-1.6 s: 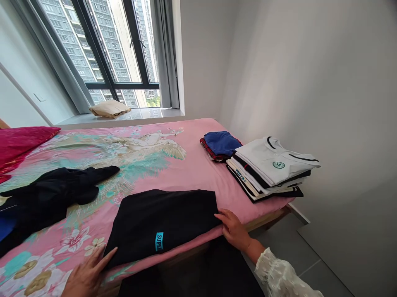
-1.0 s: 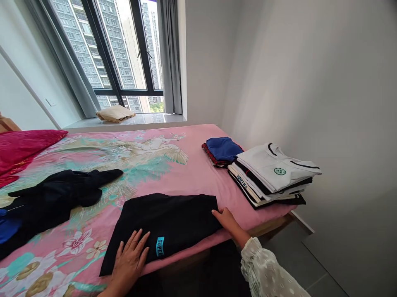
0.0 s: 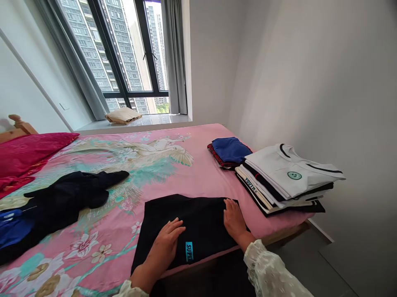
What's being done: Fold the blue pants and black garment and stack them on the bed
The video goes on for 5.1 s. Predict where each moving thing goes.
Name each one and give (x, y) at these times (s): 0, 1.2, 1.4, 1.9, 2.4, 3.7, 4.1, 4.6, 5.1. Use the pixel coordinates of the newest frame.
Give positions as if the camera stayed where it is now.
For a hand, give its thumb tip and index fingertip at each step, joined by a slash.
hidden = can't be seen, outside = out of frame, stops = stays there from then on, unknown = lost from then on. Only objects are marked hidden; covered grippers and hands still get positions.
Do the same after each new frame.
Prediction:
black shorts with teal logo: (189, 229) (189, 229) (189, 229) (189, 229) (189, 229) (196, 230) (187, 231) (165, 244) (158, 246)
left hand: (176, 235)/(186, 229) (159, 223)/(154, 210) (173, 224)/(169, 211) (141, 252)/(136, 235) (140, 288)/(142, 261) (199, 225)/(198, 212) (211, 219)/(205, 205) outside/(165, 284) outside
right hand: (226, 210)/(222, 202) (214, 222)/(220, 206) (216, 224)/(220, 207) (215, 223)/(221, 206) (215, 221)/(221, 205) (238, 214)/(234, 215) (230, 211)/(225, 202) (168, 218)/(177, 199) (172, 224)/(172, 218)

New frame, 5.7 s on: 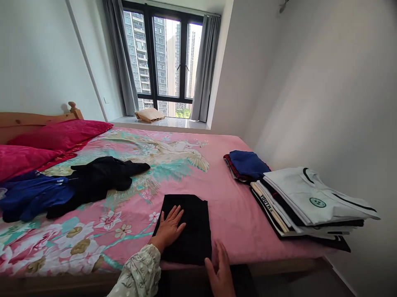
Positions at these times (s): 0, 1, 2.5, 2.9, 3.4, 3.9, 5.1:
black shorts with teal logo: (187, 229) (181, 225) (210, 224) stops
left hand: (183, 223)/(184, 210) (186, 256)/(193, 238) (184, 229)/(185, 217) (191, 236)/(183, 218) (194, 243)/(185, 221) (194, 242)/(184, 220) (184, 244)/(183, 225)
right hand: (209, 256)/(214, 240) (215, 247)/(213, 236) (191, 228)/(187, 216) (224, 206)/(222, 201) (195, 211)/(194, 201) (187, 228)/(185, 215) (238, 261)/(233, 243)

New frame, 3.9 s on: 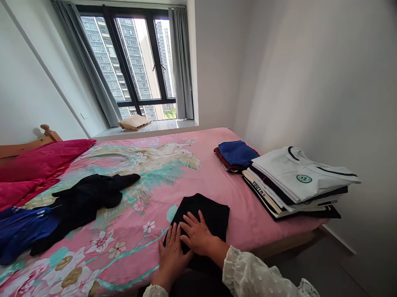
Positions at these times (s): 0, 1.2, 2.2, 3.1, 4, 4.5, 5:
left hand: (192, 246)/(179, 226) (181, 251)/(179, 232) (181, 245)/(185, 238) (184, 254)/(178, 234) (186, 247)/(177, 230) (186, 245)/(177, 228) (187, 245)/(177, 227)
right hand: (181, 235)/(179, 221) (237, 256)/(230, 238) (216, 250)/(208, 247) (187, 209)/(191, 198) (181, 207)/(185, 196) (219, 211)/(221, 201) (200, 263)/(198, 236)

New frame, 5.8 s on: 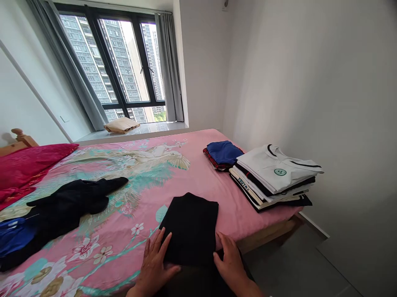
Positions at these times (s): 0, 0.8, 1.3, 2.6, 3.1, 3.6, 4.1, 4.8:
left hand: (172, 260)/(170, 234) (152, 254)/(162, 237) (153, 203)/(153, 200) (170, 253)/(165, 232) (173, 212)/(173, 203) (166, 220)/(168, 208) (172, 223)/(167, 210) (173, 249)/(173, 232)
right hand: (220, 254)/(216, 232) (206, 243)/(197, 237) (196, 196)/(197, 199) (168, 216)/(166, 206) (160, 294)/(160, 260) (179, 218)/(174, 210) (185, 223)/(184, 206) (188, 223)/(184, 211)

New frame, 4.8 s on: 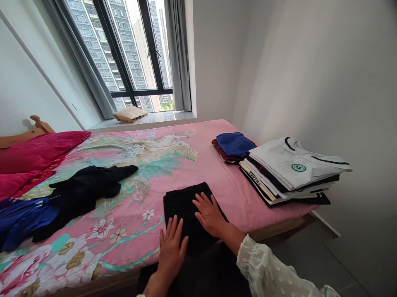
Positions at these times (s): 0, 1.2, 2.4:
left hand: (183, 236)/(182, 220) (199, 214)/(199, 202) (158, 222)/(156, 217)
right hand: (197, 213)/(194, 201) (216, 210)/(217, 212) (203, 209)/(203, 205)

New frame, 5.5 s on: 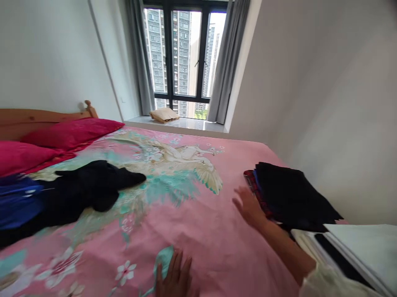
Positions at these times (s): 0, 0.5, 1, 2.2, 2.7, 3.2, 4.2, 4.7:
plain black garment: (93, 186) (93, 186) (93, 186) hidden outside outside outside outside
left hand: (189, 285)/(191, 260) (187, 290)/(187, 260) (156, 263)/(161, 243) unknown
right hand: (236, 200)/(236, 192) (192, 275)/(193, 258) (191, 273)/(193, 257) (192, 267)/(192, 254) unknown

